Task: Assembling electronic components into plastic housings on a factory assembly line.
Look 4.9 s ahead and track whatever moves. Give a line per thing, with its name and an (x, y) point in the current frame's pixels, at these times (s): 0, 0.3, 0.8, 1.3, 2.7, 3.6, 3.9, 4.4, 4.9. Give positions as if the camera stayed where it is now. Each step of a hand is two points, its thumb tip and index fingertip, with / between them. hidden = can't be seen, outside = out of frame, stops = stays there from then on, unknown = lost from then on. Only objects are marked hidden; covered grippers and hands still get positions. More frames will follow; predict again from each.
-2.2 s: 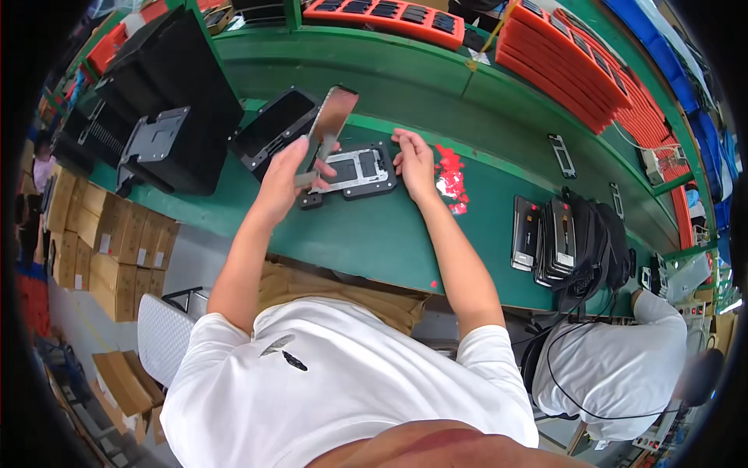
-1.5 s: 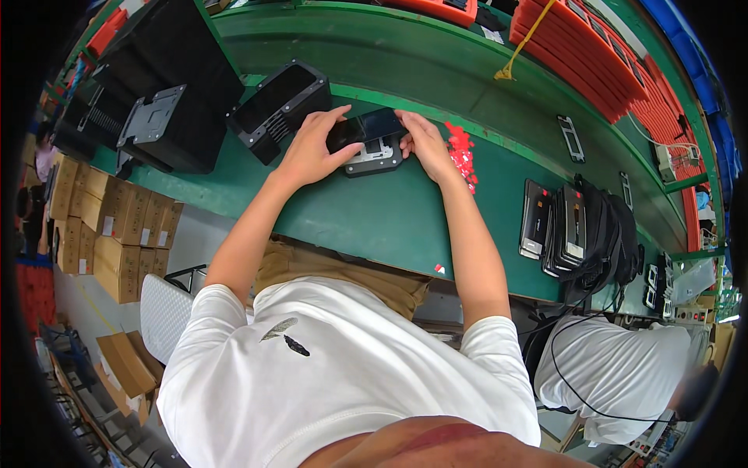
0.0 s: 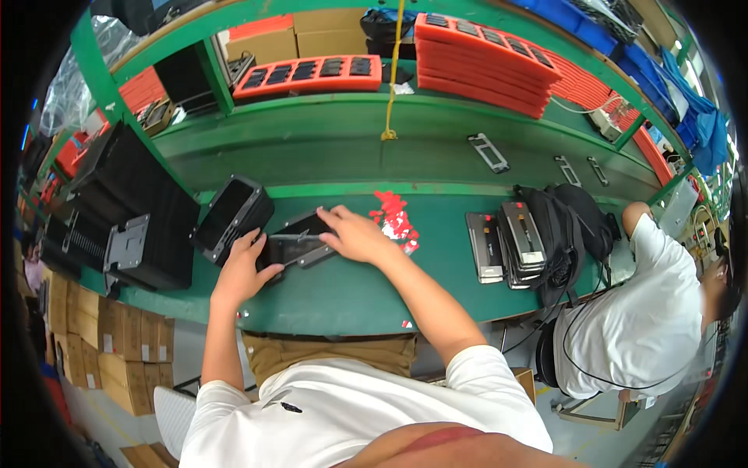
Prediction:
phone screen panel: (297, 238) (294, 239) (296, 239) (299, 242) (303, 242) (299, 228) (296, 233) (302, 250) (215, 207)
black fixture tray: (298, 242) (298, 244) (299, 245) (300, 248) (292, 253) (295, 235) (292, 239) (297, 256) (210, 215)
thin tool on yellow cord: (387, 147) (387, 147) (387, 147) (387, 147) (387, 147) (358, 112) (302, 240) (318, 266) (338, 260)
left hand: (274, 269)/(262, 236) (276, 271)/(262, 238) (274, 272)/(266, 240) (278, 277)/(270, 243) (301, 283)/(275, 241) (287, 265)/(273, 238) (285, 261)/(274, 238) (305, 289)/(279, 249) (229, 236)/(203, 208)
right hand: (325, 236)/(322, 212) (323, 237)/(319, 212) (327, 232)/(320, 208) (330, 233)/(323, 210) (337, 228)/(325, 208) (368, 122)/(359, 128) (301, 236)/(314, 259) (316, 263)/(323, 286) (345, 232)/(352, 260)

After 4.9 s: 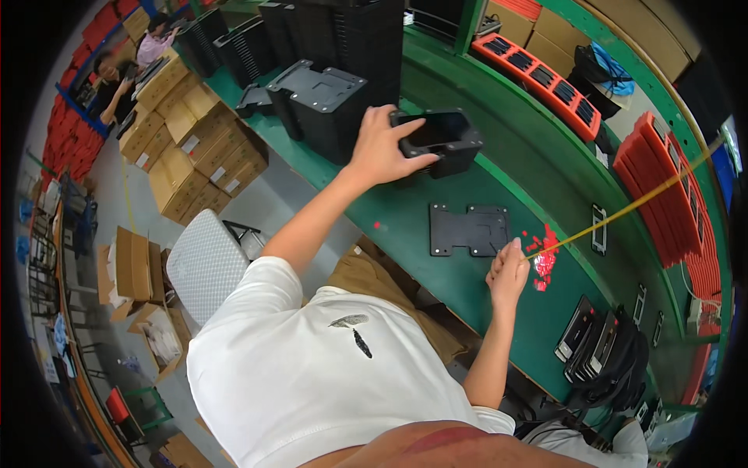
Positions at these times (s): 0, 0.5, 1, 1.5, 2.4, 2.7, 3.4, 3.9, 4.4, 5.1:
phone screen panel: (575, 329) (575, 329) (575, 329) (575, 329) (577, 320) (571, 323) (484, 249) (494, 269) (488, 252) (492, 274)
silver phone midframe: (598, 228) (598, 228) (558, 199) (543, 191) (475, 226) stops
thin tool on yellow cord: (517, 262) (581, 216) (589, 222) stops
left hand: (427, 161)/(424, 121) (405, 167)/(410, 124) (407, 169)/(411, 126) (411, 203)/(396, 138) (425, 231)/(441, 189) (440, 238)/(457, 204) (470, 276)/(483, 247) (466, 291)/(487, 240) (473, 266)/(483, 238) (481, 267)/(498, 264)
right hand: (518, 240)/(503, 263) (559, 213)/(557, 205) (572, 202)/(577, 201) (554, 200)/(558, 202) (560, 331)/(574, 331) (555, 329)/(571, 330) (477, 285)/(488, 262) (509, 265)/(506, 266) (508, 238)/(498, 237) (509, 260)/(510, 264)

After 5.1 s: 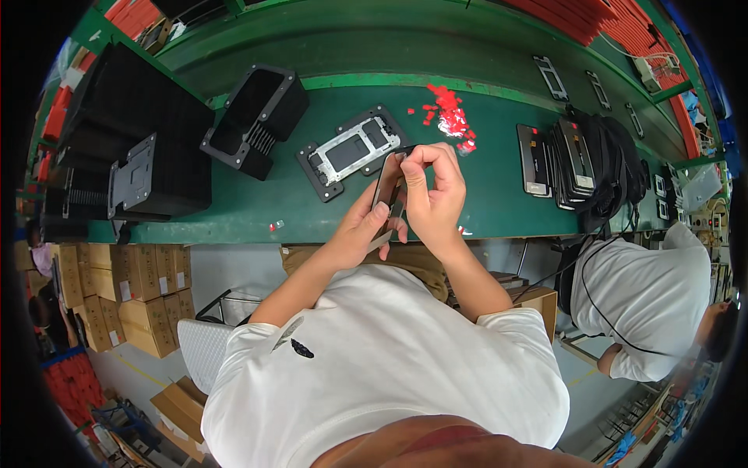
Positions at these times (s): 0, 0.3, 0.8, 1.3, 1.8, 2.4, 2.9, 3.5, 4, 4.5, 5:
phone screen panel: (389, 197) (369, 177) (349, 156) (330, 141) (363, 133) (360, 141) (346, 155) (264, 106) (247, 106) (289, 102) (272, 101)
black fixture tray: (353, 153) (353, 153) (353, 153) (353, 153) (353, 153) (369, 145) (352, 155) (260, 113) (243, 114) (283, 112) (269, 110)
stack of black trays with screens: (257, 121) (257, 121) (257, 121) (257, 121) (257, 121) (257, 121) (257, 121) (257, 121) (259, 119) (297, 125) (279, 122)
thin tool on yellow cord: (453, 57) (453, 57) (453, 57) (453, 57) (453, 57) (453, 57) (453, 57) (436, 77) (458, 27) stops
left hand: (379, 193)/(401, 167) (337, 162)/(387, 156) (309, 157)/(363, 151) (327, 164)/(309, 122) (360, 154)/(343, 109) (353, 167)/(337, 124) (325, 185)/(310, 150) (260, 160)/(243, 108) (267, 161)/(194, 143) (290, 232)/(244, 190) (198, 179)/(135, 212)
right hand: (402, 161)/(407, 163) (427, 137)/(437, 138) (377, 177)/(359, 165) (400, 93)/(389, 90) (388, 114)/(388, 107) (383, 133)/(387, 112) (385, 145)/(375, 119) (403, 103)/(396, 110) (372, 130)/(371, 117) (309, 165)/(324, 90) (285, 172)/(308, 104)

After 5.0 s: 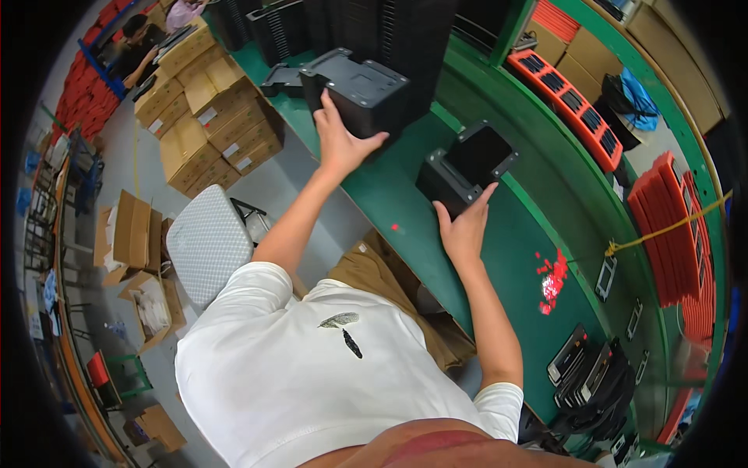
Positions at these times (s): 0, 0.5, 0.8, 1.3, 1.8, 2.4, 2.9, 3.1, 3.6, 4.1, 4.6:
phone screen panel: (477, 156) (458, 121) (452, 120) (457, 120) (453, 120) (427, 133) stops
silver phone midframe: (607, 276) (607, 276) (607, 276) (607, 276) (582, 243) (583, 239) (629, 309) (608, 298) (525, 228) (533, 241) (549, 236)
black fixture tray: (473, 160) (457, 125) (451, 125) (455, 124) (451, 124) (427, 138) stops
black fixture tray: (354, 78) (401, 170) (471, 240) (518, 252) (518, 252) (518, 252) (531, 247) (535, 245) (529, 236) (531, 245) (520, 239)
stack of black trays with screens: (465, 172) (459, 135) (449, 137) (456, 133) (449, 137) (420, 147) stops
stack of empty black trays: (359, 99) (401, 185) (464, 246) (512, 257) (512, 257) (512, 257) (523, 256) (526, 255) (515, 251) (521, 257) (506, 247)
left hand: (383, 136)/(321, 92) (408, 240)/(357, 167) (433, 312)/(434, 234) (464, 213)/(478, 160) (438, 148)/(457, 111) (465, 262)/(509, 164) (492, 265)/(497, 165) (497, 262)/(508, 160) (486, 262)/(529, 169) (481, 258)/(532, 198) (457, 266)/(477, 216)
right hand: (436, 205)/(495, 185) (475, 178)/(470, 158) (543, 207)/(520, 191) (581, 251)/(573, 248) (589, 238)/(589, 238) (587, 236)/(593, 235) (626, 320)/(620, 326) (615, 308)/(614, 310) (548, 259)/(556, 263) (539, 256)/(591, 216) (587, 336)/(592, 335)

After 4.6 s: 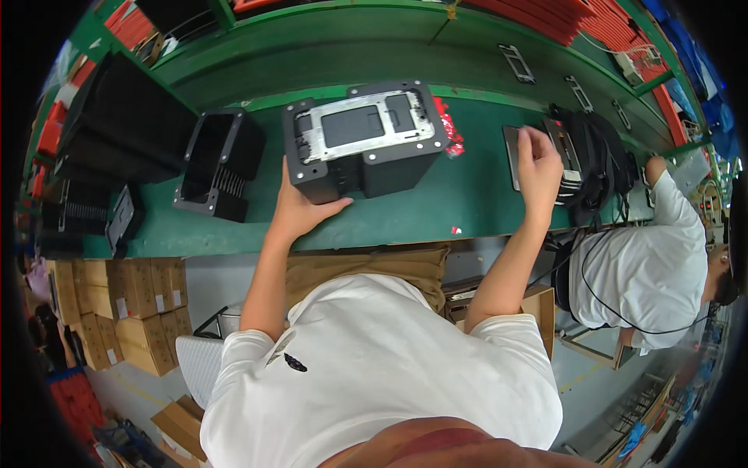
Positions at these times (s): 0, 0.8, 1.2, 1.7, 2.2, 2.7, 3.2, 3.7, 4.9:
phone screen panel: (518, 158) (404, 215) (399, 213) (353, 183) (351, 178) (337, 80) (383, 85) (387, 84) (370, 103)
black fixture tray: (363, 129) (401, 103) (401, 103) (401, 103) (401, 103) (401, 103) (401, 103) (401, 103) (377, 105)
stack of empty black trays: (363, 146) (390, 123) (390, 123) (390, 123) (390, 123) (390, 123) (390, 123) (390, 123) (373, 130)
left hand: (345, 204)/(316, 152) (398, 244)/(384, 179) (413, 230)/(402, 176) (323, 189)/(384, 165) (310, 204)/(340, 161) (318, 105)/(297, 35) (370, 109)/(368, 40) (380, 107)/(374, 37) (325, 119)/(329, 77)
right hand: (519, 134)/(525, 127) (437, 239)/(434, 227) (414, 219)/(413, 200) (451, 128)/(456, 127) (375, 239)/(348, 206) (503, 61)/(485, 56) (451, 68)/(411, 56) (452, 70)/(411, 58) (423, 98)/(406, 66)

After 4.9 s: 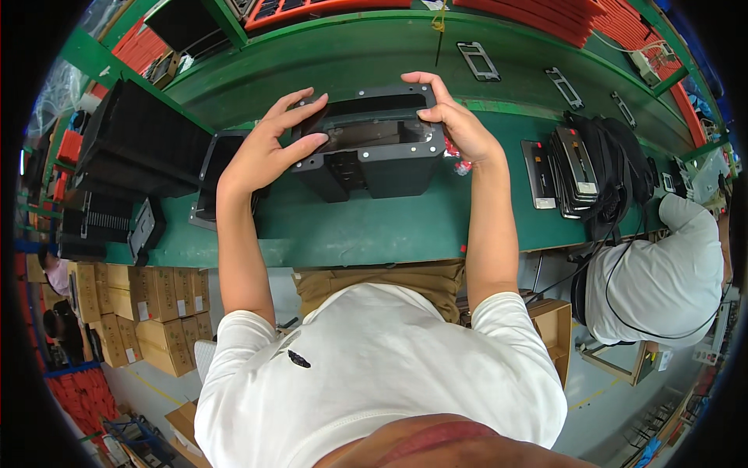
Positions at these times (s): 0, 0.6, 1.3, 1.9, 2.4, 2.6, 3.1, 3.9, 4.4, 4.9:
phone screen panel: (368, 122) (358, 129) (257, 129) (214, 176) stops
silver phone midframe: (478, 61) (478, 61) (478, 61) (478, 61) (419, 66) (414, 73) (363, 119) (354, 134) stops
black fixture tray: (368, 126) (351, 136) (255, 134) (216, 180) stops
stack of empty black trays: (370, 150) (356, 154) stops
thin tool on yellow cord: (438, 47) (457, 105) (484, 180) (432, 56) stops
left hand: (322, 141)/(325, 99) (317, 153)/(326, 117) (264, 173)/(239, 126) (235, 208)/(186, 185) (345, 187)/(300, 101) (346, 187)/(301, 99) (347, 182)/(284, 98) (131, 222)/(138, 193) (106, 167)/(96, 190) (98, 224)/(89, 214)
right hand: (421, 114)/(404, 80) (439, 100)/(418, 124) (494, 182)/(462, 199) (456, 128)/(455, 132) (426, 56)/(430, 51) (427, 61)/(431, 59) (396, 100)/(413, 103) (515, 144)/(511, 130) (491, 174)/(491, 165) (487, 175)/(487, 169)

